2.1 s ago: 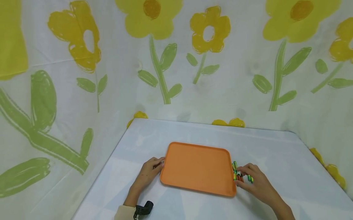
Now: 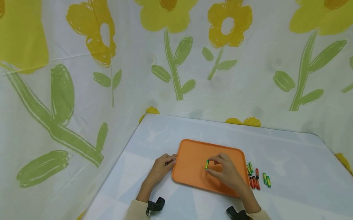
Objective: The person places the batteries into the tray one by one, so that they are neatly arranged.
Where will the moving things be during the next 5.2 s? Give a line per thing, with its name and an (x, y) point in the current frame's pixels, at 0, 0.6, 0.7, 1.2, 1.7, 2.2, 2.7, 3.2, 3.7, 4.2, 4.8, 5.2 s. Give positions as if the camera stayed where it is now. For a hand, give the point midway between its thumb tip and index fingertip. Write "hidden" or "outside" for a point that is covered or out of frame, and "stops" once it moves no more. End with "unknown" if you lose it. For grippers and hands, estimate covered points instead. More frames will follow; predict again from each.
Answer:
green and yellow battery: (207, 164) (198, 164) (197, 164) (188, 163) (183, 162) (179, 160) (178, 160) (178, 160) (181, 161) stops
right hand: (206, 167) (197, 167) (195, 167) (187, 166) (182, 164) (178, 163) (176, 163) (176, 163) (180, 161) (195, 162) (224, 167) (241, 171)

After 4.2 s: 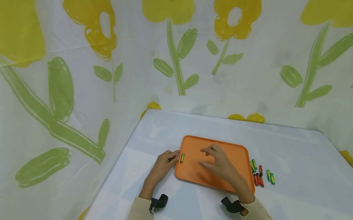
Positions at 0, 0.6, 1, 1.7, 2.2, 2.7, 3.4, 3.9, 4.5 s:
green and yellow battery: (272, 179) (272, 179) (272, 179) (272, 179) (272, 179) (274, 177) (262, 172) (246, 168) (229, 166)
right hand: (198, 159) (228, 165) (246, 169) (270, 176) (273, 180) (273, 181) (261, 175) (244, 172) (228, 169)

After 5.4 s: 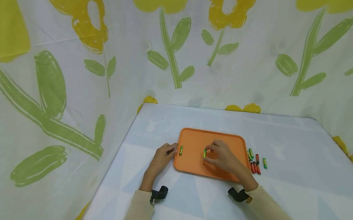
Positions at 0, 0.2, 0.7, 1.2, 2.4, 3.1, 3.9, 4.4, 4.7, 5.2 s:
green and yellow battery: (205, 153) (202, 153) (194, 152) (189, 150) (183, 150) stops
right hand: (203, 157) (200, 156) (192, 155) (187, 153) (182, 153) (183, 151) (210, 152) (228, 155) (237, 157) (250, 159)

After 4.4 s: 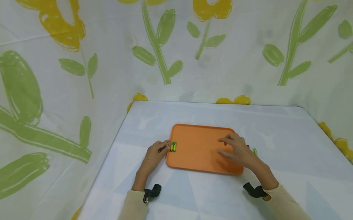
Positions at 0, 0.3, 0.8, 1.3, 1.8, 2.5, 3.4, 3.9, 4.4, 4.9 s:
green and yellow battery: (255, 153) (255, 153) (255, 153) (255, 153) (255, 153) (254, 153) (231, 151) (220, 149) (210, 149) (201, 149)
right hand: (218, 149) (227, 150) (239, 151) (248, 152) (253, 154) (253, 155) (230, 153) (218, 153) (208, 151) (199, 151)

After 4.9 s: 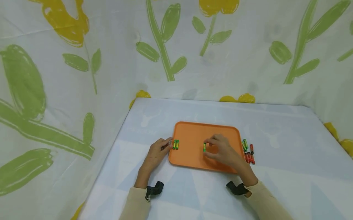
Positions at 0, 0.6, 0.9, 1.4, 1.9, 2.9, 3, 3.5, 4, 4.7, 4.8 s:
green and yellow battery: (205, 147) (196, 147) (194, 146) (190, 146) (185, 145) (181, 144) stops
right hand: (203, 150) (194, 149) (192, 149) (188, 148) (182, 148) (178, 146) (179, 146) (184, 146) (206, 146) (234, 148) (237, 147)

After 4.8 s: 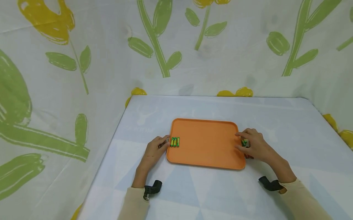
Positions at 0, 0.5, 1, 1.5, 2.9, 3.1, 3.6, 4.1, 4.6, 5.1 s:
green and yellow battery: (243, 142) (243, 142) (243, 142) (243, 141) (224, 143) (222, 143) (216, 143) (210, 143) (206, 145) (200, 143)
right hand: (235, 143) (243, 143) (242, 143) (243, 143) (225, 147) (222, 147) (215, 146) (210, 146) (204, 147) (199, 147)

